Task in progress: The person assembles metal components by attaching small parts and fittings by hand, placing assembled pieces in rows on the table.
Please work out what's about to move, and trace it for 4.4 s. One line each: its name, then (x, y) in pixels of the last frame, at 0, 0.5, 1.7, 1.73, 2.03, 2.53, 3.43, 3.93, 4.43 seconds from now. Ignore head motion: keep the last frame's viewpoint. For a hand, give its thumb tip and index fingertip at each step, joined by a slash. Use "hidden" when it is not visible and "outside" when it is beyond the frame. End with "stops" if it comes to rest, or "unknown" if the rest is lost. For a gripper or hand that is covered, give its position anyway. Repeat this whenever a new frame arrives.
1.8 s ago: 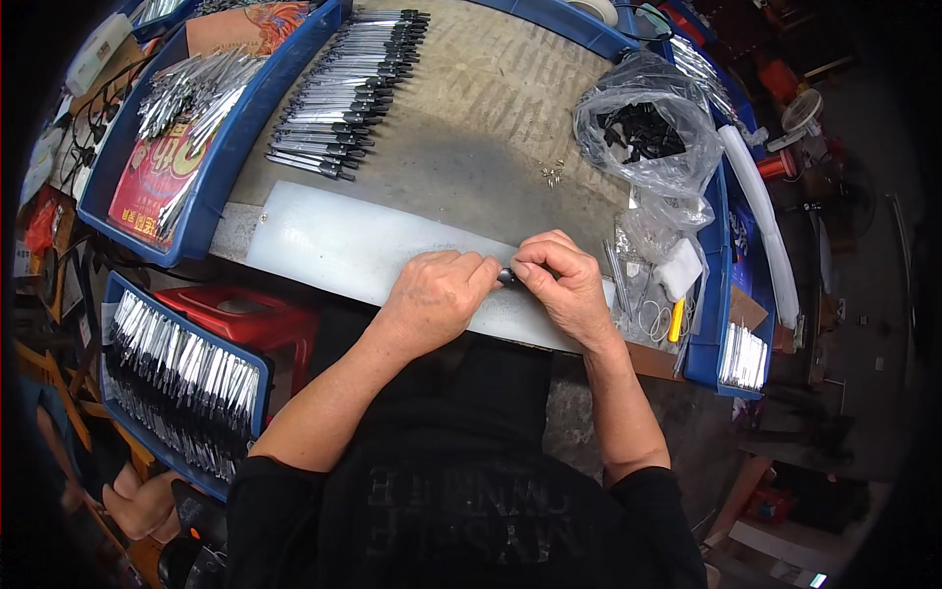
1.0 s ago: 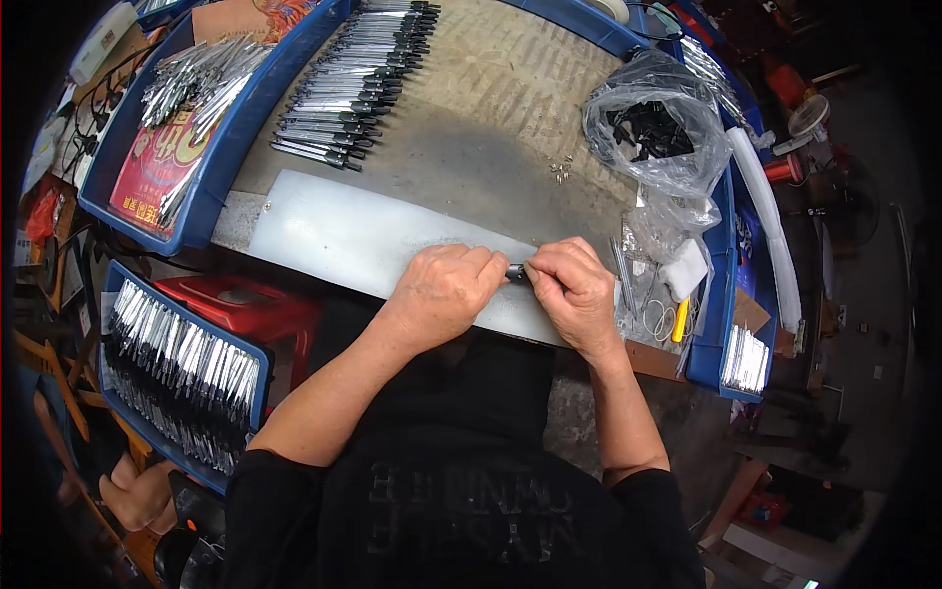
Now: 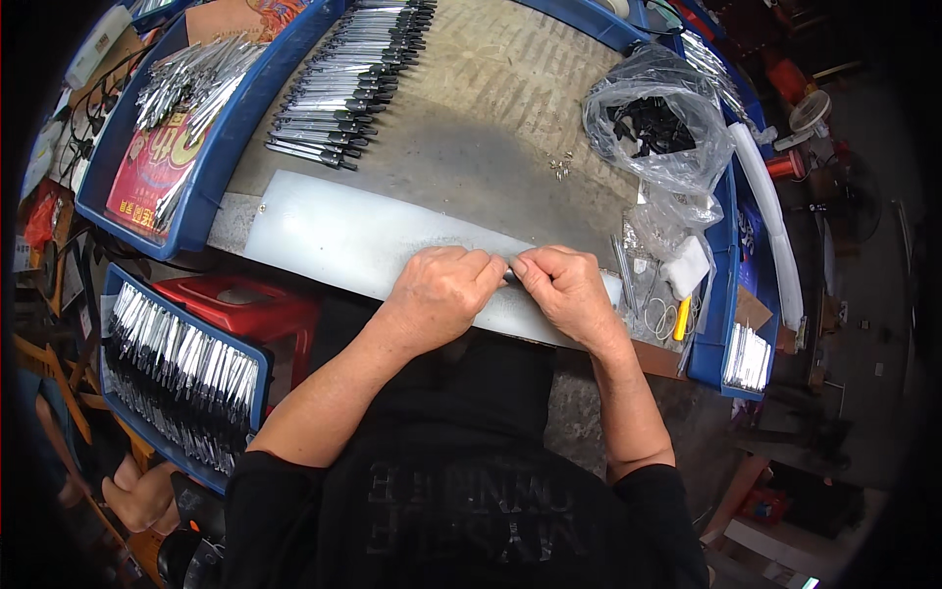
right hand: (517, 265)/(517, 262) (581, 167)/(582, 163) (581, 166)/(586, 166) (580, 165)/(585, 166) (580, 187)/(585, 194) (536, 275)/(542, 274) (532, 265)/(536, 256) (513, 274)/(516, 261) (507, 280)/(515, 246)

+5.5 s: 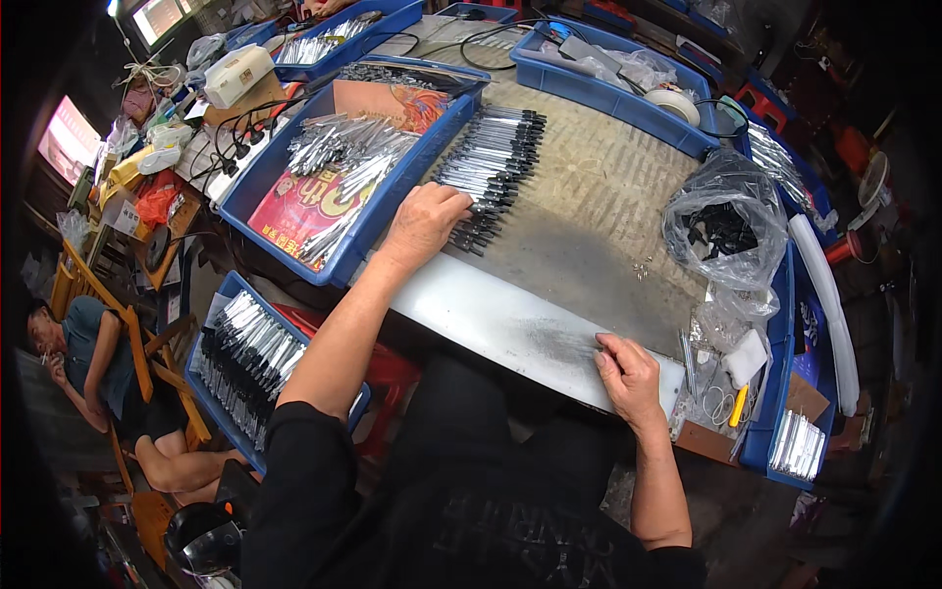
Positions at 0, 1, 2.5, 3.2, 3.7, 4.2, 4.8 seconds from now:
silver pen barrel: hidden hidden (466, 272) (553, 354) (545, 359) (547, 375) (586, 386)
silver pen barrel: hidden hidden hidden (695, 351) (683, 346) (695, 352) (614, 407)
left hand: (465, 214)/(466, 202) (467, 220)/(476, 205) (465, 247)/(478, 239) (558, 351)/(564, 346) (548, 351)/(549, 351) (551, 363)/(552, 365) (594, 373)/(598, 375)
right hand: (596, 354)/(601, 337) (600, 354)/(602, 338) (601, 353)/(601, 343) (564, 388)/(567, 387) (682, 363)/(691, 364) (689, 360)/(696, 356) (606, 396)/(596, 388)

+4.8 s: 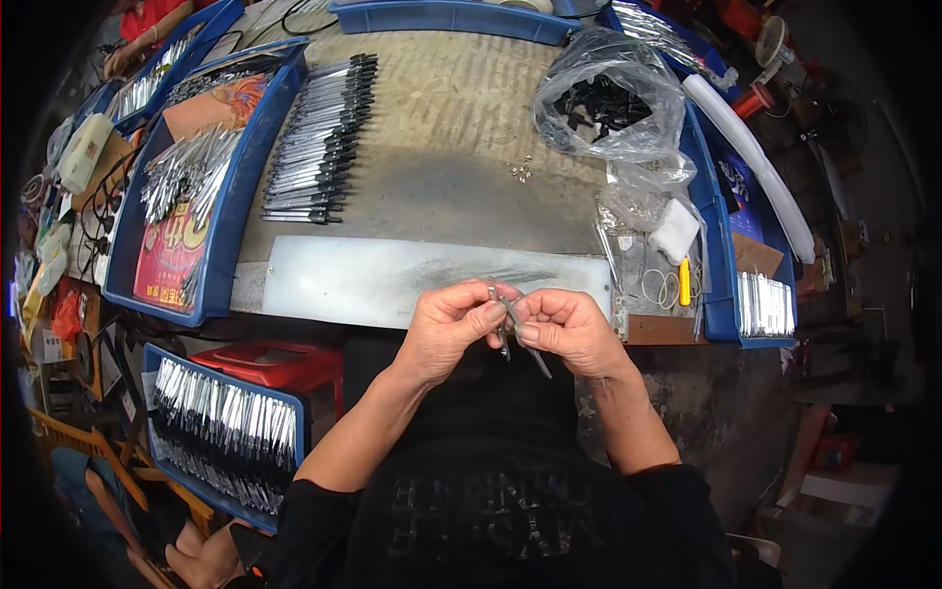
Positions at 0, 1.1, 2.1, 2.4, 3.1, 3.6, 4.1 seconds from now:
silver pen barrel: (499, 320) (489, 310) (492, 315) (493, 314) (507, 342) (515, 295) (492, 277)
silver pen barrel: (528, 340) (493, 316) (494, 318) (493, 317) (507, 346) (519, 298) (498, 278)
left hand: (502, 303)/(508, 303) (495, 299)/(502, 306) (499, 307)/(506, 312) (499, 303)/(506, 313) (513, 358)/(502, 357) (519, 304)/(510, 294) (488, 283)/(478, 284)
right hand: (522, 325)/(509, 319) (501, 325)/(502, 321) (502, 327)/(504, 323) unknown

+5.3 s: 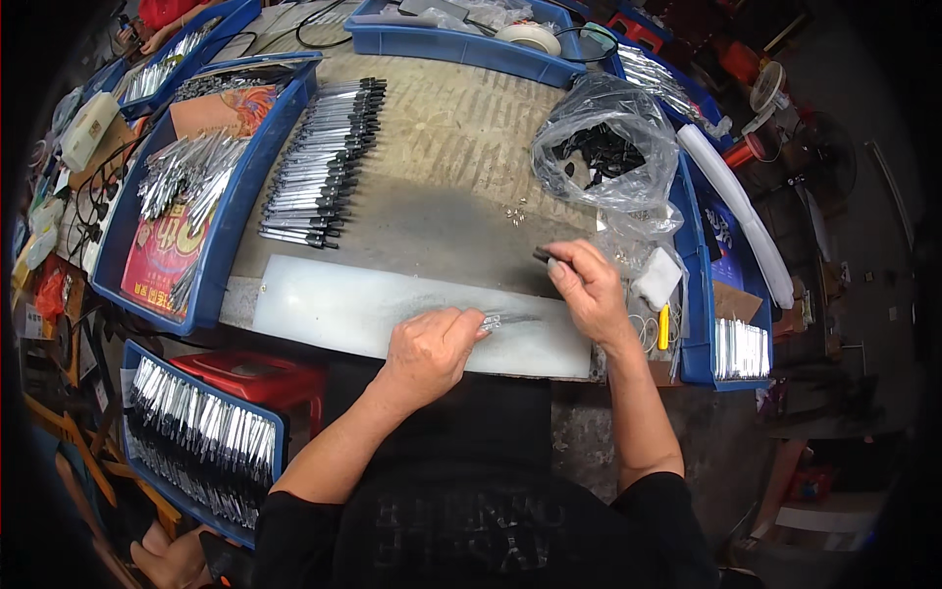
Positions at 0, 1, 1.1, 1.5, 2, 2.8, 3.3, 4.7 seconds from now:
silver pen barrel: (486, 320) (484, 355) (484, 355) (484, 372) (488, 371) (492, 375) (496, 380) (494, 366)
silver pen barrel: (487, 325) (485, 361) (484, 360) (484, 377) (488, 376) (492, 380) (496, 386) (494, 372)
black pen grip: (543, 256) (497, 356) (497, 355) (494, 373) (498, 369) (501, 373) (502, 380) (503, 365)
left hand: (479, 329)/(474, 322) (478, 362)/(476, 350) (479, 362)/(475, 350) (483, 380)/(471, 365) (485, 376)/(477, 368) (486, 379)/(478, 373) (489, 385)/(482, 378) (487, 372)/(479, 364)
right hand: (553, 264)/(552, 252) (507, 343)/(512, 361) (506, 344)/(512, 361) (499, 367)/(514, 374) (506, 377)/(512, 361) (497, 391)/(503, 369) (508, 391)/(507, 371) (505, 377)/(508, 355)

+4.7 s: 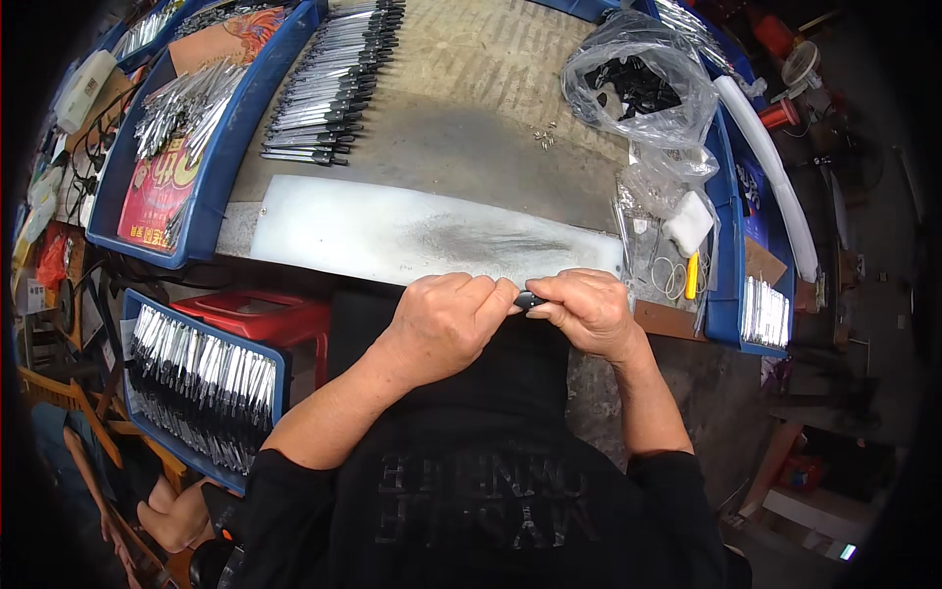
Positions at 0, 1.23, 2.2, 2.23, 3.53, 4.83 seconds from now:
silver pen barrel: (517, 297) (506, 252) (508, 254) (507, 254) (514, 250) (513, 248)
silver pen barrel: (517, 303) (505, 258) (507, 260) (507, 260) (515, 259) (514, 257)
black pen grip: (527, 296) (516, 252) stops
black pen grip: (530, 302) (515, 258) stops
left hand: (509, 303)/(501, 293) (497, 261)/(487, 254) (499, 265)/(493, 253) (499, 265)/(493, 253) (505, 263)/(495, 255) (493, 264)/(492, 256)
right hand: (528, 311)/(533, 286) (635, 210)/(636, 201) (560, 142)/(562, 141) (560, 142)/(562, 141) (535, 248)/(538, 248) (528, 251)/(545, 248)

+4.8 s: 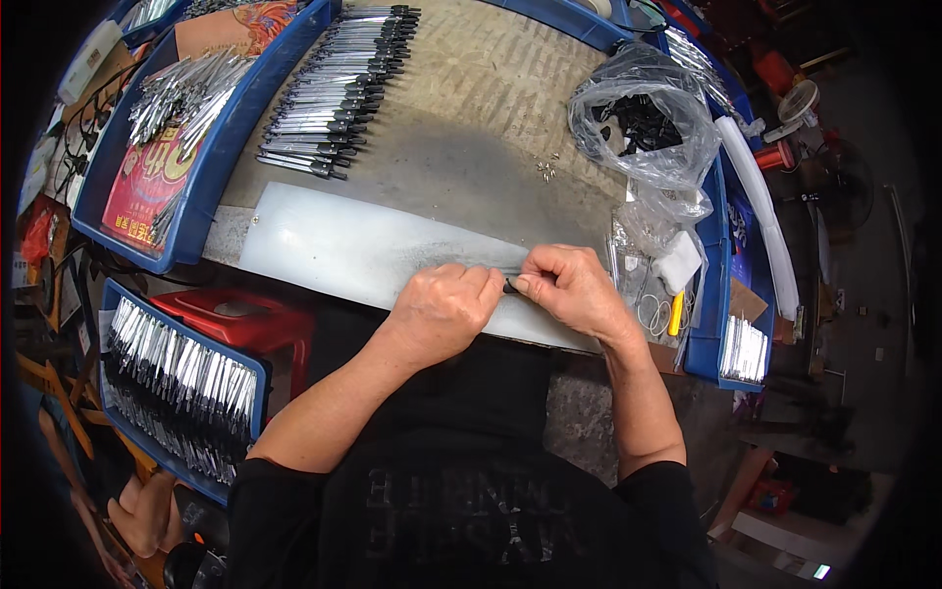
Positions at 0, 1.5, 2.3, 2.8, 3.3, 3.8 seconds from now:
right hand: (521, 282)/(538, 280) (564, 168)/(563, 168) (557, 218)/(557, 226) (532, 283)/(537, 279) (524, 284)/(531, 282) (537, 285)/(544, 283)

